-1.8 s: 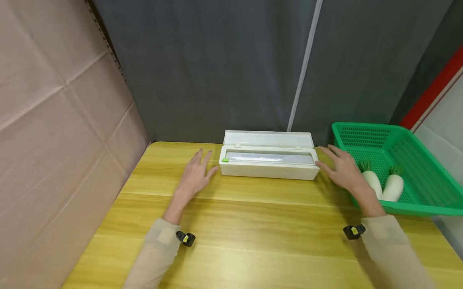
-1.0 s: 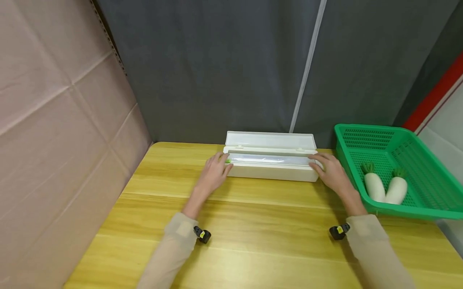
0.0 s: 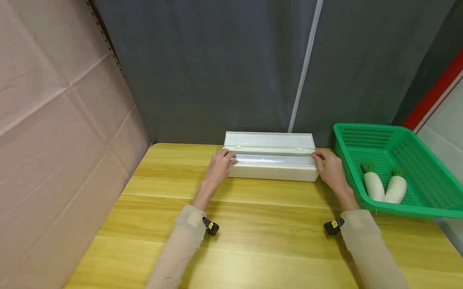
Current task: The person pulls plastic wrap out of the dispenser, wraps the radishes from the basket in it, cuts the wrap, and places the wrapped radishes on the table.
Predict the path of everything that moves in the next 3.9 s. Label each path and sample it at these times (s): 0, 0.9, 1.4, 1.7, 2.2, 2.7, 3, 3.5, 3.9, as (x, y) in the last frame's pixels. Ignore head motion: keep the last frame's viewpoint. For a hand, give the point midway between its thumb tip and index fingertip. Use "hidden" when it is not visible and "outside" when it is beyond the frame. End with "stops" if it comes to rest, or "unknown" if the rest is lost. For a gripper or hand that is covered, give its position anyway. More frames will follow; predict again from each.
clear plastic wrap sheet: (272, 160) (273, 158) (273, 158) (273, 157) (273, 157) (272, 154) (273, 152) (273, 147) (274, 143)
left hand: (237, 160) (236, 157) (238, 157) (237, 157) (236, 155) (235, 148) (234, 144) (232, 133) (232, 124)
right hand: (315, 155) (316, 150) (315, 150) (314, 149) (313, 151) (314, 147) (316, 143) (321, 132) (326, 122)

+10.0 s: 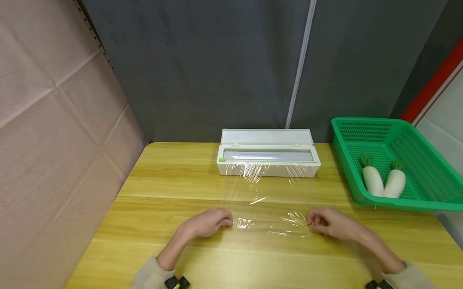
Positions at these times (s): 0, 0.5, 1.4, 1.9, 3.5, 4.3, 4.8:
white radish with green top: (395, 182) (395, 182) (395, 182) (395, 182) (395, 182) (395, 167) (396, 162)
right hand: (311, 230) (312, 233) (321, 200) (344, 169) unknown

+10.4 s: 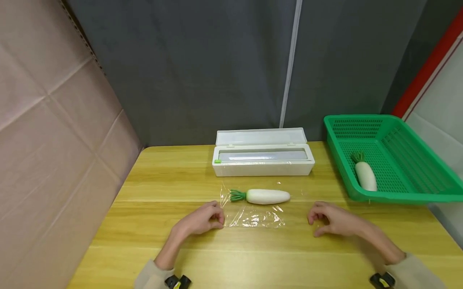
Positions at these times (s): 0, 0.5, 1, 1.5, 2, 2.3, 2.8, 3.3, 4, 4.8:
clear plastic wrap sheet: (265, 200) (265, 199) (266, 196) (267, 192) (266, 189) (266, 188) stops
white radish with green top: (263, 197) (263, 197) (263, 197) (263, 197) (263, 197) (263, 197) (263, 193) (262, 189) (262, 185) (257, 190)
left hand: (222, 228) (223, 223) (221, 219) (220, 207) (221, 193) (222, 186) (223, 181) (223, 184) stops
right hand: (313, 231) (313, 226) (316, 219) (316, 208) (315, 195) (312, 187) (308, 184) stops

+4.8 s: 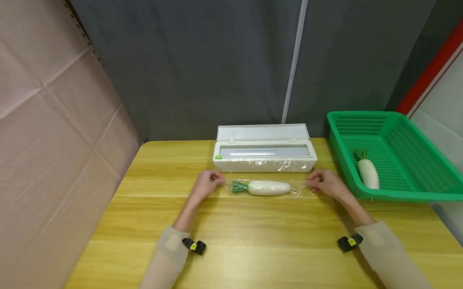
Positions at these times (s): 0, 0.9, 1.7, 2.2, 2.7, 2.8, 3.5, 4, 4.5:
left hand: (223, 182) (212, 163) (224, 156) stops
right hand: (309, 184) (302, 161) (258, 156) (234, 158) (219, 156) (217, 157) (217, 158) (220, 157) (222, 158)

